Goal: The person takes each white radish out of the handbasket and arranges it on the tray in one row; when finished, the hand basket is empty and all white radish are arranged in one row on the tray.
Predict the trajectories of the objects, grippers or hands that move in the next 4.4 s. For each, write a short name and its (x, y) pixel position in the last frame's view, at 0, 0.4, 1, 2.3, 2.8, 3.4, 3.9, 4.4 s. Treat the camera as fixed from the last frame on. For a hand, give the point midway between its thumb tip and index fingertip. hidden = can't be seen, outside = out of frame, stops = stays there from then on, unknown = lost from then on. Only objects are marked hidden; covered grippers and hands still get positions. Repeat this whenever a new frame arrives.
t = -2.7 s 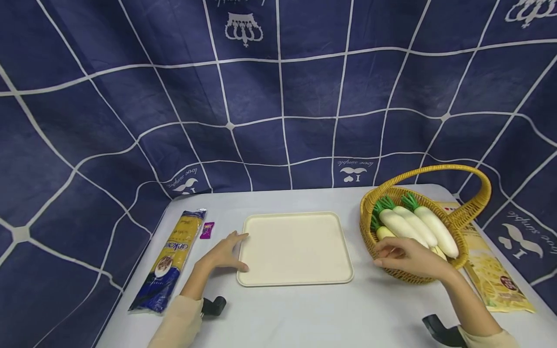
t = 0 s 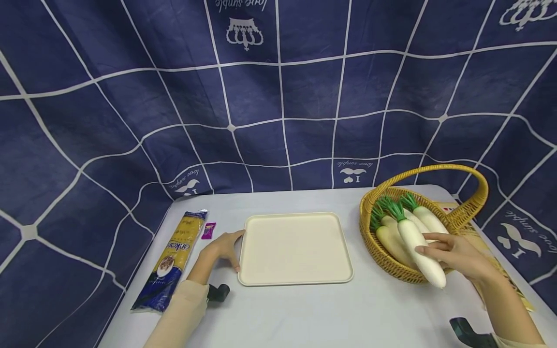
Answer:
white radish with green top: (419, 250) (417, 273) (400, 293) (312, 246) (285, 240) (266, 244) (258, 250) (257, 250)
right hand: (424, 246) (421, 264) (397, 286) (309, 242) (281, 237) (261, 243) (253, 250) (252, 253)

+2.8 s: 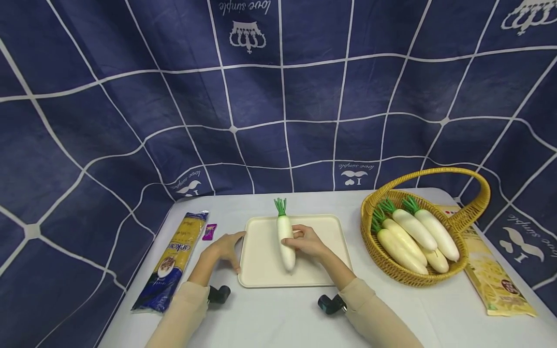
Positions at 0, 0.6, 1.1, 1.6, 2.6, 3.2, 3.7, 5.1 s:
white radish with green top: (286, 242) (266, 246) (258, 251) stops
right hand: (282, 238) (262, 245) (254, 252) (253, 254) (254, 253) (253, 253) (254, 256) (284, 253)

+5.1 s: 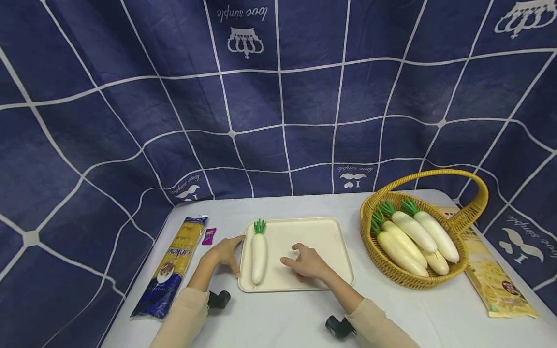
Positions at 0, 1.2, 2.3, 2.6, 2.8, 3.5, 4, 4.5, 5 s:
right hand: (284, 256) (370, 258) (415, 230) (415, 233) (415, 233) (417, 230) (414, 226) (414, 236) (414, 226)

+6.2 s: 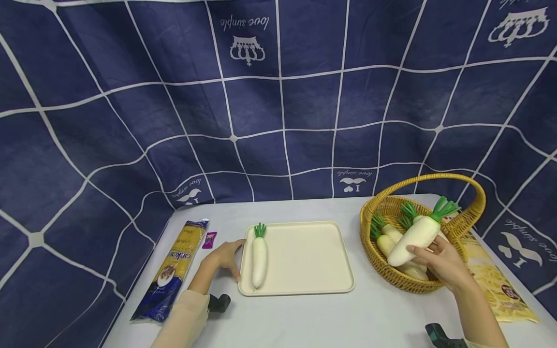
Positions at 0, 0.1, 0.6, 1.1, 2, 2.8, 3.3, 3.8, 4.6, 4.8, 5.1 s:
white radish with green top: (415, 241) (414, 241) (403, 242) (372, 246) (323, 243) (300, 244) (291, 251) (283, 255) (281, 261) stops
right hand: (415, 241) (414, 240) (402, 243) (370, 246) (321, 241) (298, 243) (287, 251) (279, 255) (277, 261) stops

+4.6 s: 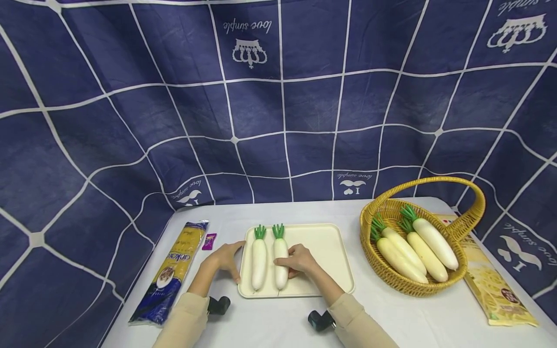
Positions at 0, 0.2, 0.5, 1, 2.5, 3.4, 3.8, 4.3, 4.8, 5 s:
right hand: (278, 263) (276, 264) (275, 264) (274, 263) (273, 262) (301, 259) (335, 258) (377, 249) (410, 237) (420, 233)

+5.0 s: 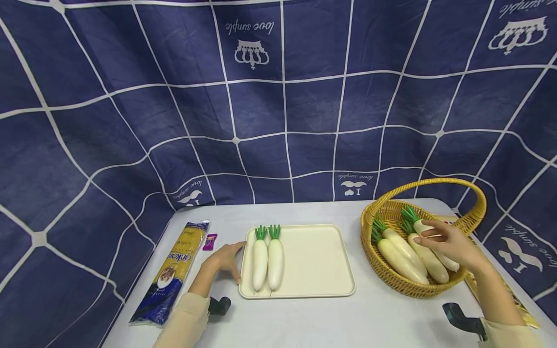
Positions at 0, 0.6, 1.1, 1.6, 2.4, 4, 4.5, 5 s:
white radish with green top: (438, 244) (438, 244) (438, 244) (438, 244) (436, 243) hidden (419, 241) hidden
right hand: (421, 234) (426, 239) (423, 241) (437, 236) (433, 239) unknown

